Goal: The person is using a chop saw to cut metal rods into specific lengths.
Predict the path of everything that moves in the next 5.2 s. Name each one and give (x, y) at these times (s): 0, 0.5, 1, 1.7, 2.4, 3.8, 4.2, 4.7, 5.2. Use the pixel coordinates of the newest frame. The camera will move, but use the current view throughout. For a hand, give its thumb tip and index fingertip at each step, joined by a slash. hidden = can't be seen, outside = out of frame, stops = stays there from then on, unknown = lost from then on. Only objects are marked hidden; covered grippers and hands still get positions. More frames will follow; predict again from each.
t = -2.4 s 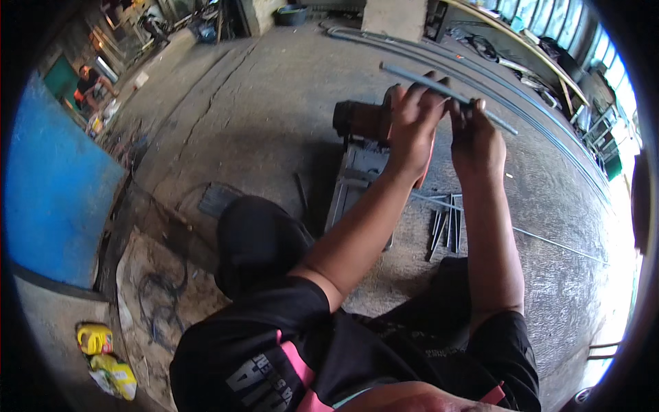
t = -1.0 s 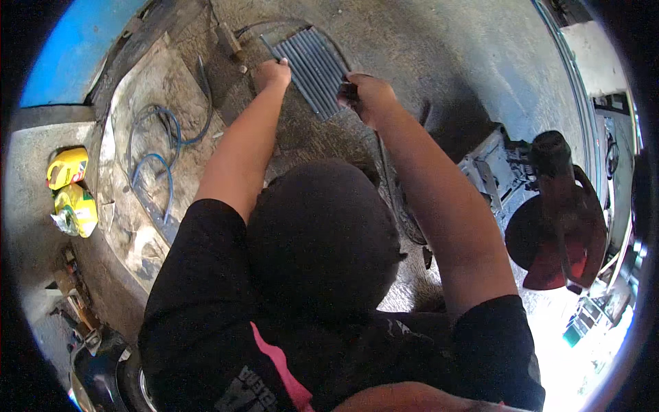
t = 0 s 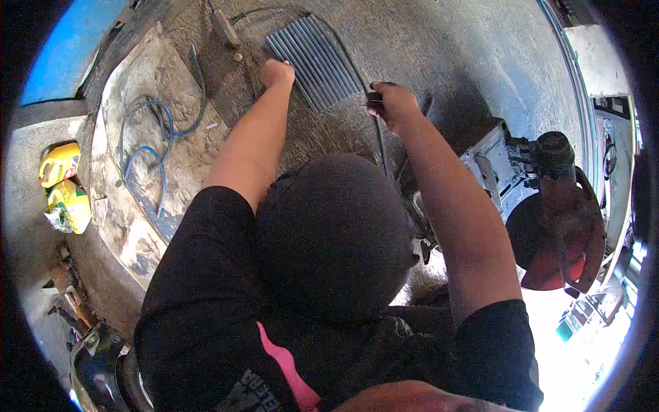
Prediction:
short metal rod: (290, 75) (292, 75) (291, 75) (291, 76) (289, 70) (403, 105) (472, 107) (549, 194) (544, 179)
red chop saw: (541, 206) (541, 206) (541, 206) (541, 206) (541, 206) (541, 206) (541, 206) (550, 212) (555, 205)
left hand: (286, 62)/(278, 68) (287, 63)/(279, 70) (287, 64)/(277, 69) (286, 66)/(277, 70) (289, 50)/(279, 53) (413, 107)/(402, 97) (484, 87)/(476, 88) (568, 166)/(561, 170) (557, 162)/(547, 154)
right hand: (373, 83)/(370, 88) (377, 82)/(374, 90) (378, 84)/(374, 89) (384, 89)/(382, 98) (392, 91)/(389, 94) (484, 144)/(484, 140) (595, 272)/(602, 269) (603, 239)/(606, 239) (622, 225)/(622, 223)

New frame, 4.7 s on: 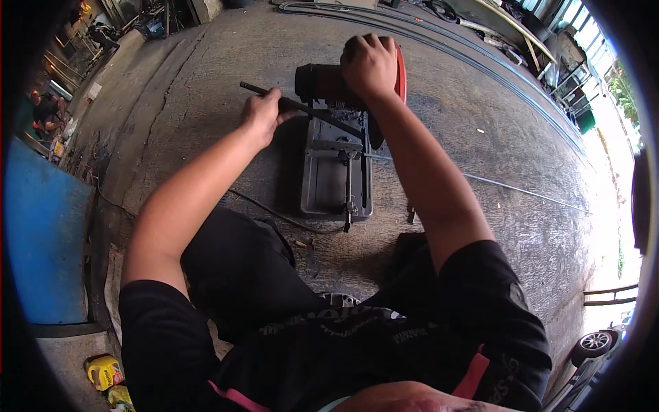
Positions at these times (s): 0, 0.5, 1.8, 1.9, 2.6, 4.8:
short metal rod: (302, 107) (305, 106) (299, 150) (299, 150) (324, 163) (322, 162)
long thin metal rod: (484, 180) (484, 180) (484, 180) (484, 180) (484, 180) (444, 166)
red chop saw: (352, 103) (350, 96) (361, 92) stops
left hand: (277, 90)/(286, 94) (286, 93)/(289, 98) (286, 143)/(284, 154) (287, 143)/(285, 155) (299, 159)/(304, 162) (314, 156)/(314, 164)
right hand: (350, 51)/(353, 47) (350, 25)/(353, 24) (305, 147)/(300, 155) (304, 149)/(301, 156) (312, 166)/(309, 169) (405, 173)/(407, 172)

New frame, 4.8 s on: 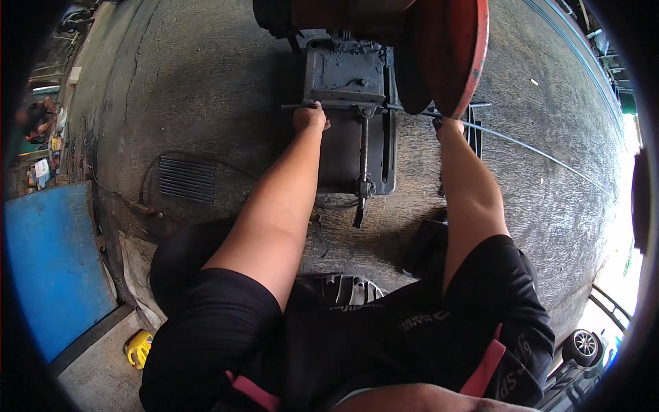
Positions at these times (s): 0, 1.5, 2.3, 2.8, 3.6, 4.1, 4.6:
long thin metal rod: (494, 133) (494, 134) (486, 131) (481, 129) (467, 125) stops
left hand: (319, 103)/(319, 113) (306, 101)/(314, 111) (290, 118)/(295, 126) (294, 118)/(290, 122) (295, 107)/(297, 112) (297, 102)/(297, 108) (295, 98)/(297, 104)
right hand: (440, 122)/(443, 120) (447, 108)/(441, 112) (415, 119)/(421, 118) (442, 109)/(436, 110) (410, 114)/(411, 114) stops

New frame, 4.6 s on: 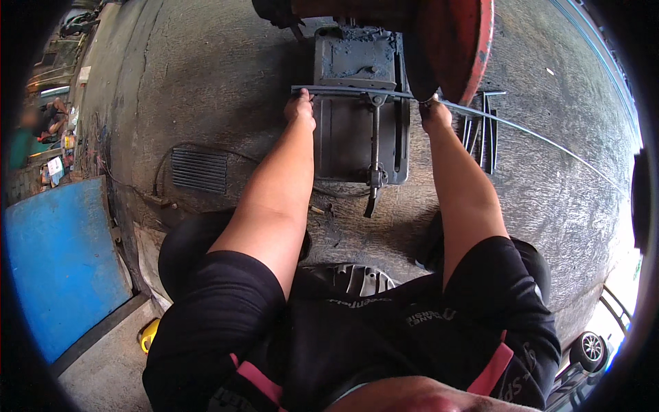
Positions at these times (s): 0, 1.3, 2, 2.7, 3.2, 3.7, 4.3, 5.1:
long thin metal rod: (484, 114) (500, 115) (497, 118) (492, 117) (495, 117) (494, 116) (494, 117) (533, 142)
right hand: (422, 105)/(425, 104) (460, 91)/(459, 93) stops

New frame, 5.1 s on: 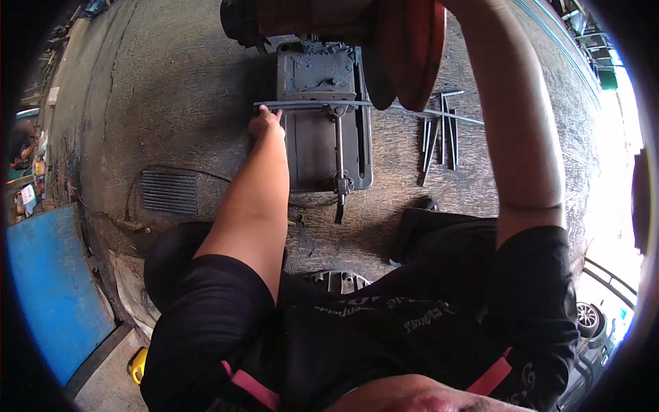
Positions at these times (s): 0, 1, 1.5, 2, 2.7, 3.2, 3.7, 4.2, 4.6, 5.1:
red chop saw: (345, 43) (340, 86) (338, 93) (339, 93) (339, 93) (340, 78) (339, 78) (337, 87) stops
left hand: (261, 105)/(264, 111) (262, 102)/(266, 107) (263, 104)/(264, 106) (265, 106)/(266, 107) (279, 112)/(274, 111) (266, 98)/(270, 104) (261, 99)/(272, 110) (260, 101)/(267, 108) stops
right hand: outside (378, 151)/(363, 140) (372, 165)/(363, 159) (373, 165)/(363, 157) (371, 165)/(360, 155) (378, 138)/(367, 128) (379, 138)/(367, 129) (375, 158)/(367, 152) (370, 170)/(364, 161) (371, 169)/(363, 160)

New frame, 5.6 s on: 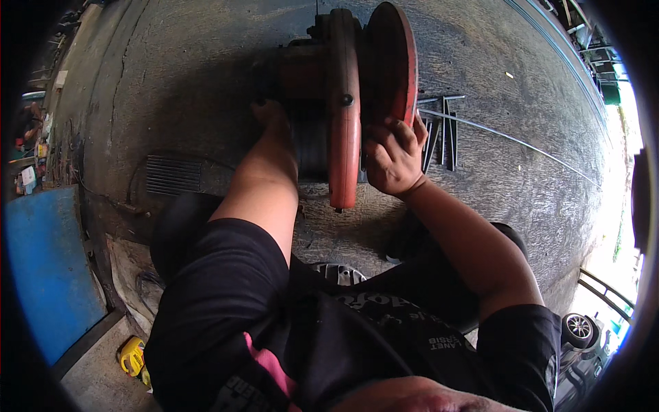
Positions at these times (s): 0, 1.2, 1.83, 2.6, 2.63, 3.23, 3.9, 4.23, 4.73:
red chop saw: (344, 84) hidden (344, 85) (344, 85) (344, 85) (345, 82) (346, 78) (345, 72) (352, 47)
left hand: (266, 99)/(258, 95) (268, 97)/(259, 92) (263, 96)/(260, 95) (266, 97)/(269, 100) (267, 97)/(269, 100) (270, 98)/(275, 104) (273, 95)/(278, 100) (274, 94)/(279, 100) (269, 95)/(269, 99)

